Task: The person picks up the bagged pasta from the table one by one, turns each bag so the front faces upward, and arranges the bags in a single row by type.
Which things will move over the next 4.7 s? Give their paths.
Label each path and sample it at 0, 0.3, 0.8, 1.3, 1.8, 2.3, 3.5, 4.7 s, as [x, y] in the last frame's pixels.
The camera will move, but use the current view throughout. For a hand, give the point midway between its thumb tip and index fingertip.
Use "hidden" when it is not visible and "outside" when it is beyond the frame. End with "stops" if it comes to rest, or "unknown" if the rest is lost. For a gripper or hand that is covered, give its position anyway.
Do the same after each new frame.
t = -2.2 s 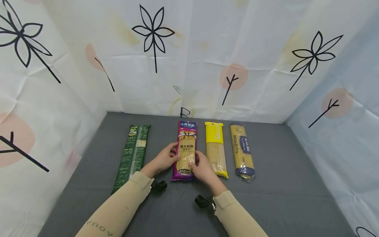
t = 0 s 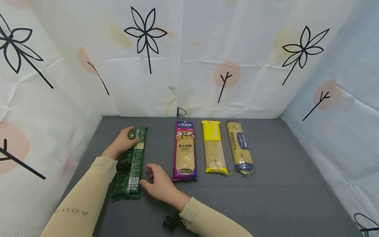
green spaghetti bag with red label: [131, 162] [131, 162] [135, 166] [134, 168] [138, 164] [145, 158] [156, 141] [156, 139]
left hand: [134, 133] [135, 134] [137, 135] [137, 136] [133, 127] [135, 121] [139, 112] [140, 122]
right hand: [141, 174] [140, 175] [139, 179] [139, 180] [142, 176] [151, 170] [164, 154] [165, 159]

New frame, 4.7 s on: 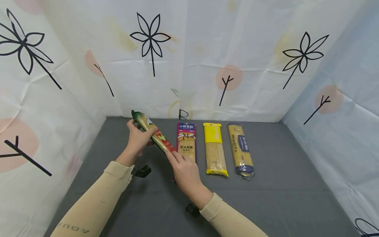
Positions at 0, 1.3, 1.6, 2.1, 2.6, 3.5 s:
green spaghetti bag with red label: [158, 139] [158, 143] [160, 144] [158, 147] [158, 153] [159, 153]
left hand: [143, 123] [146, 126] [147, 123] [150, 123] [155, 139] [151, 151]
right hand: [167, 159] [172, 162] [175, 160] [167, 163] [164, 162] [159, 162]

